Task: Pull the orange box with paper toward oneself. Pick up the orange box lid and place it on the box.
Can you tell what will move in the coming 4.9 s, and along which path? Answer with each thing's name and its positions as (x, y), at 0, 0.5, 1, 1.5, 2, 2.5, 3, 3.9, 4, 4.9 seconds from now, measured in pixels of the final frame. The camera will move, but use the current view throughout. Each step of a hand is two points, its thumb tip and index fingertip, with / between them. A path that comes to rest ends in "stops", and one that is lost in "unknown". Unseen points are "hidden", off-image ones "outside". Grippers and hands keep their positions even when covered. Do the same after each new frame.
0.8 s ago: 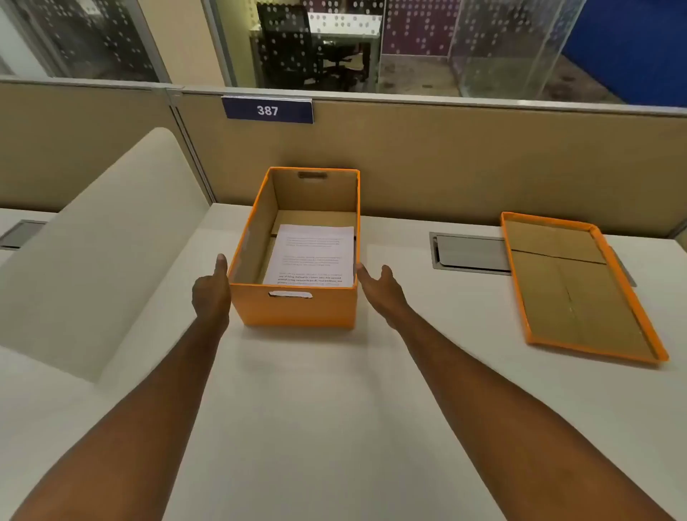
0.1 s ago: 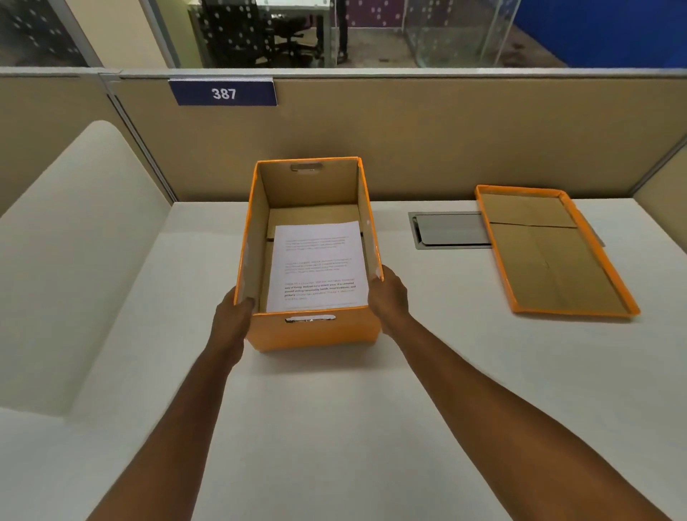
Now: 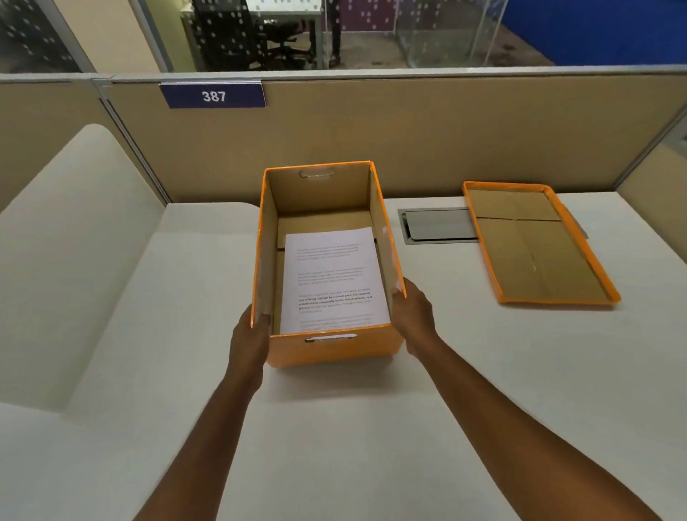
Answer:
orange cardboard box with paper: (327, 266) (407, 349) (406, 354) (389, 340) stops
orange box lid: (535, 244) (535, 244) (535, 244) (535, 244) (539, 243) (521, 246) (548, 237) (531, 193) (507, 196) (414, 317)
left hand: (265, 305)/(271, 302) (325, 411)/(323, 398) (337, 417)/(334, 404) (516, 357)/(506, 341) (533, 274)/(512, 283) (500, 271)/(490, 278) (503, 283)/(515, 280) (666, 218)/(577, 207) (626, 246)/(556, 223) (359, 334)/(335, 312)
right hand: (398, 287)/(392, 281) (492, 395)/(487, 378) (501, 398)/(490, 379) (546, 347)/(546, 343) (592, 282)/(609, 281) (593, 269)/(603, 274) (642, 275)/(637, 270) (633, 298)/(684, 248) (595, 314)/(647, 250) (514, 365)/(525, 346)

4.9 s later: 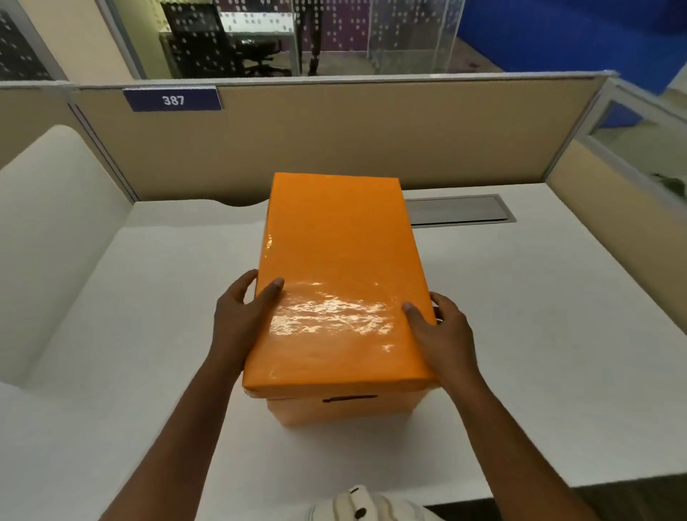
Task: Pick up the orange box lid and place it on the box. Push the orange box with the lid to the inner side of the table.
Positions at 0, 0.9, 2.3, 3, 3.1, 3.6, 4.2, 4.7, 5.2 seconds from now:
orange cardboard box with paper: (346, 406) (346, 406) (346, 406) (346, 406) (380, 422) (338, 398) (188, 316) (122, 274) (106, 271)
orange box lid: (339, 277) (344, 295) (362, 308) (363, 307) (364, 307) (333, 287) (195, 225) (127, 199) (123, 198)
left hand: (277, 279)/(264, 268) (295, 309)/(286, 293) (316, 321)/(287, 296) (281, 361)/(283, 346) (283, 373)/(282, 354) (249, 349)/(249, 329) (103, 283)/(113, 272) (43, 253)/(52, 247) (15, 241)/(43, 239)
right hand: (407, 302)/(425, 292) (402, 312)/(411, 310) (414, 336)/(430, 304) (447, 338)/(443, 328) (448, 345)/(439, 331) (407, 330)/(407, 310) (250, 253)/(264, 244) (177, 225)/(195, 216) (161, 228)/(183, 218)

